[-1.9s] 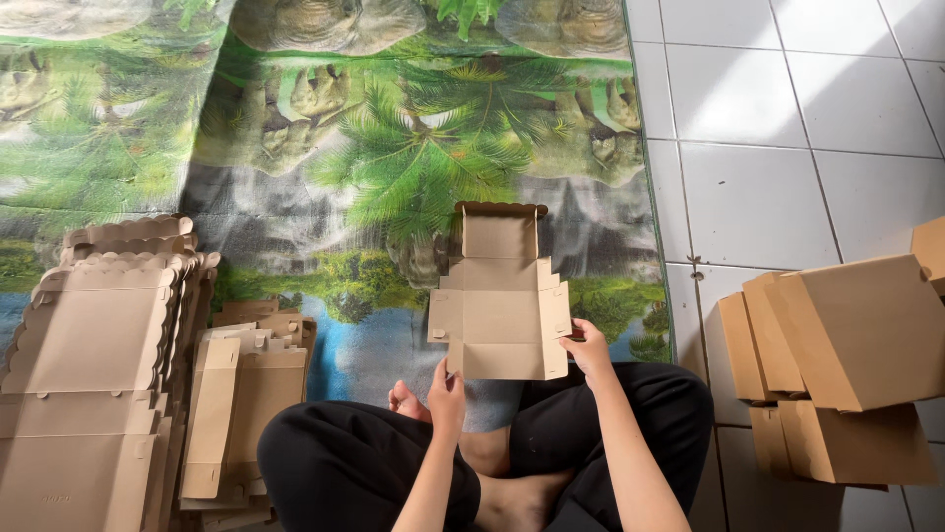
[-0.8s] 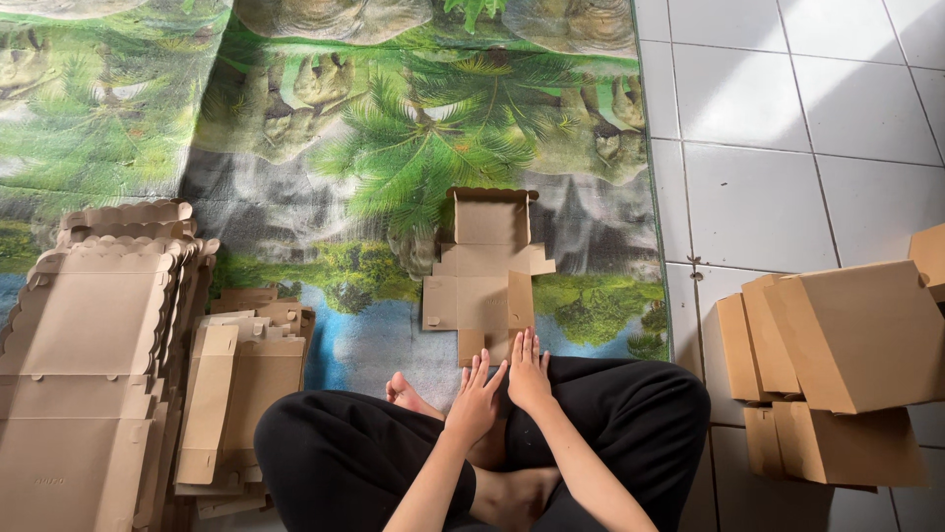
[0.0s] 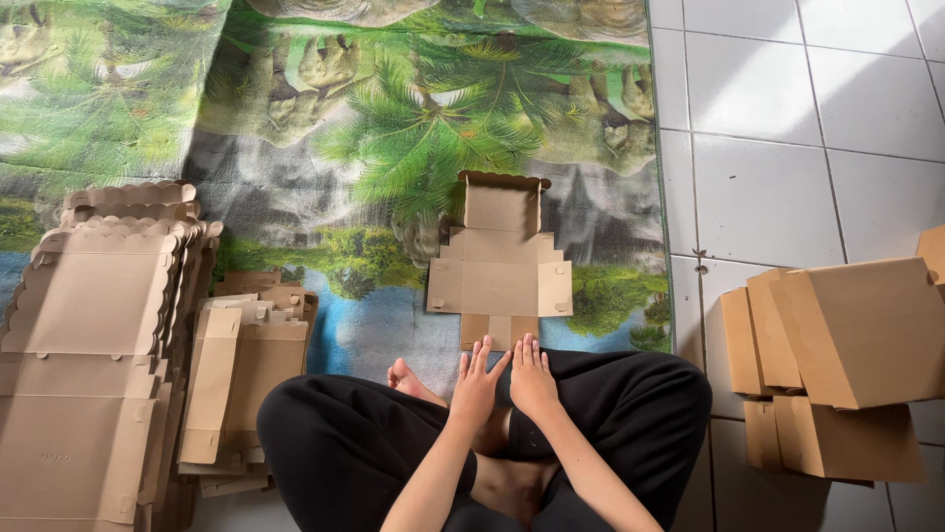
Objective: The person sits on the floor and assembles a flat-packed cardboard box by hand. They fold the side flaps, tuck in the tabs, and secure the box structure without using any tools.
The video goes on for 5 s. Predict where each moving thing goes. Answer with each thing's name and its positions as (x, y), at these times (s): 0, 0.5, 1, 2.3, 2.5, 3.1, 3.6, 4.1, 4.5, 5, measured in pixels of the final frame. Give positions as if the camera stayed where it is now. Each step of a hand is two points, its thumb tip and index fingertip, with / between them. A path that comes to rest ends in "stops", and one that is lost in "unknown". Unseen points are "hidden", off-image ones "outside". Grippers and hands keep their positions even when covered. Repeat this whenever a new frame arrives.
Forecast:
right hand: (522, 381)/(520, 345) (522, 368)/(527, 330) (525, 359)/(529, 323) (521, 359)/(526, 329) (530, 343)/(527, 328) (547, 334)/(557, 307) (534, 344)/(525, 306) (535, 322)/(528, 288) (531, 304)/(529, 270) (534, 311)/(528, 272)

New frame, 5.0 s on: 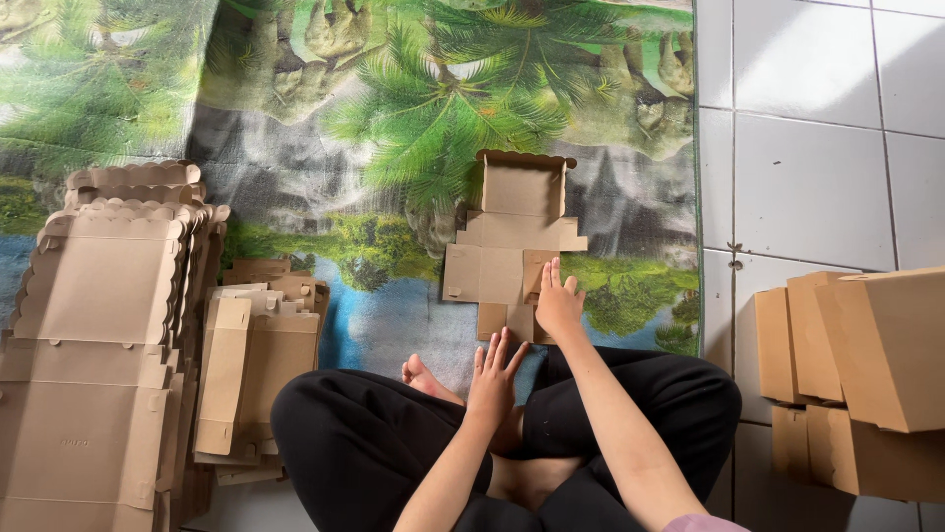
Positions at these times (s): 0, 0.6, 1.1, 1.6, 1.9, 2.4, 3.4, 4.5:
left hand: (504, 386)/(527, 343) (502, 379)/(519, 343) (474, 365)/(473, 343) (485, 352)/(494, 355) (467, 373)/(470, 359) (488, 389)/(489, 346) (481, 382)/(486, 351) (467, 375)/(469, 344)
right hand: (555, 308)/(549, 266) (543, 365)/(541, 316) (542, 381)/(539, 337) (541, 372)/(528, 344) (544, 370)/(520, 352) (497, 374)/(487, 336) (507, 373)/(488, 339) (497, 346)/(501, 332)

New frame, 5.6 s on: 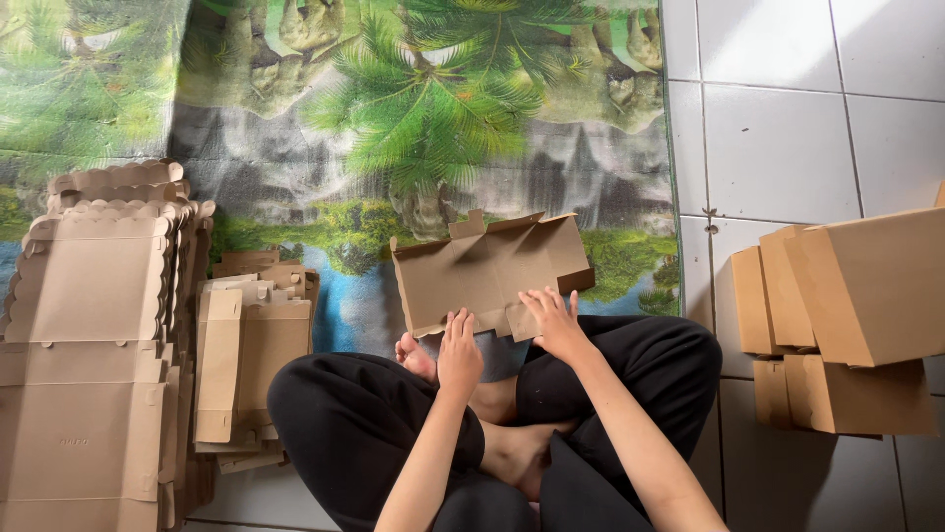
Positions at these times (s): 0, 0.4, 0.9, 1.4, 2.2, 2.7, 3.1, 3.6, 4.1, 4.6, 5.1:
right hand: (536, 344)/(521, 295) (534, 301)/(532, 289) (539, 302)/(537, 284) (537, 325)/(549, 287) (535, 318)/(539, 295) (508, 328)/(513, 303) (504, 346)/(513, 303) (499, 320)/(503, 303) (500, 296)/(517, 310) (516, 334)/(503, 307) (507, 330)/(497, 308)

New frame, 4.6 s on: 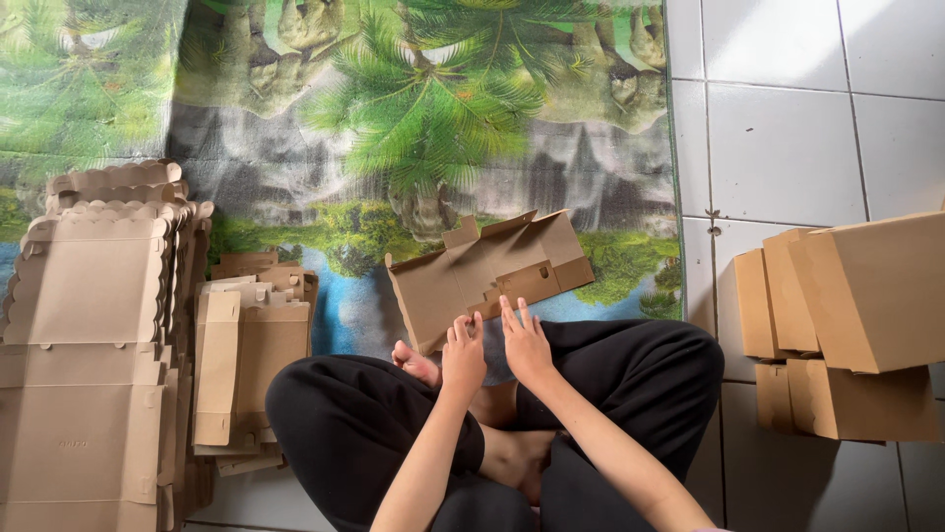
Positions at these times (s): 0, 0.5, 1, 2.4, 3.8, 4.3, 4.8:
small scalloped brown cardboard box blank: (489, 276) (488, 278) (488, 276) (488, 277) (489, 278) (491, 273) (510, 261)
left hand: (470, 350)/(477, 316) (469, 353)/(475, 318) (470, 351)/(475, 317) (472, 349)/(476, 316) (473, 351)/(476, 316) (441, 335)/(437, 314) (447, 332)/(442, 310)
right hand: (516, 338)/(504, 311) (507, 334)/(497, 311) (525, 338)/(500, 300) (551, 322)/(533, 285) (530, 335)/(498, 308) (529, 337)/(502, 304) (539, 326)/(527, 285)

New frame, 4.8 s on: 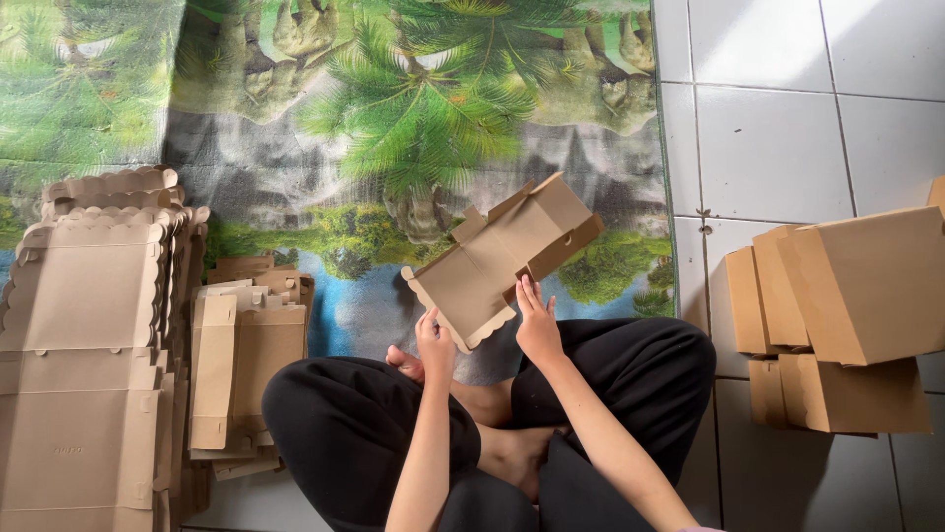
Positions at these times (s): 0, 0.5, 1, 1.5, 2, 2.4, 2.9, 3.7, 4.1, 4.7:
left hand: (441, 331)/(436, 309) (453, 328)/(444, 308) (486, 343)/(498, 328) (445, 326)/(462, 327) (442, 307)/(431, 289) (459, 285)/(452, 265) (485, 318)/(482, 284) (504, 338)/(485, 312) (502, 338)/(485, 313) (491, 341)/(487, 311)
right hand: (532, 323)/(519, 283) (510, 299)/(534, 283) (543, 310)/(556, 285) (548, 311)/(550, 286) (541, 311)/(542, 288) (533, 298)/(550, 275) (505, 303)/(478, 286) (479, 282)/(459, 250) (472, 289)/(458, 253) (474, 308)/(458, 272)

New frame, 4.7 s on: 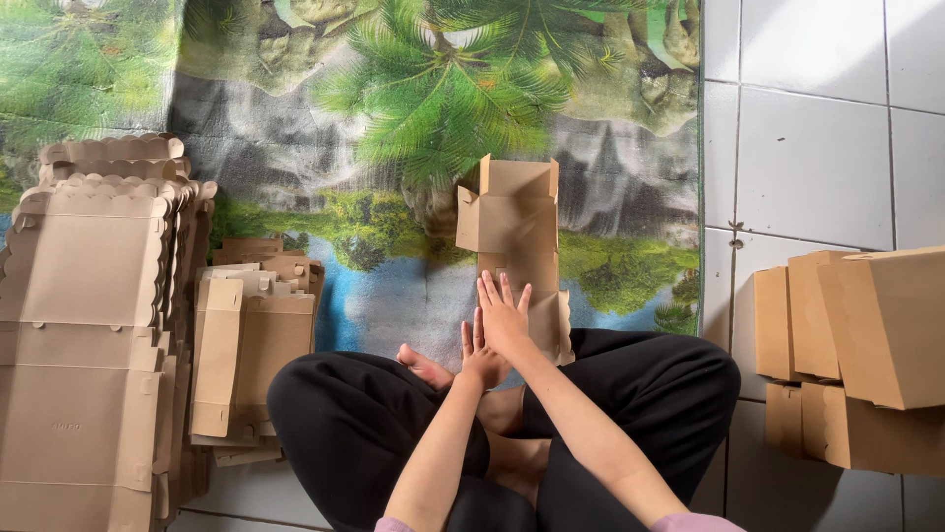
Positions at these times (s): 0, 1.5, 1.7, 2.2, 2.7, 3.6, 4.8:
small scalloped brown cardboard box blank: (518, 259) (519, 260) (518, 261) (518, 259) (518, 261) (552, 266) (518, 265)
left hand: (512, 357)/(509, 323) (524, 350)/(505, 313) (524, 352)/(505, 313) (524, 351)/(505, 312) (524, 352)/(505, 313) (441, 335)/(430, 323) (487, 333)/(477, 325)
right hand: (496, 320)/(481, 281) (589, 313)/(580, 272) (565, 318)/(549, 270) (555, 308)/(545, 265) (563, 325)/(549, 299) (557, 328)/(571, 317) (524, 357)/(513, 330)

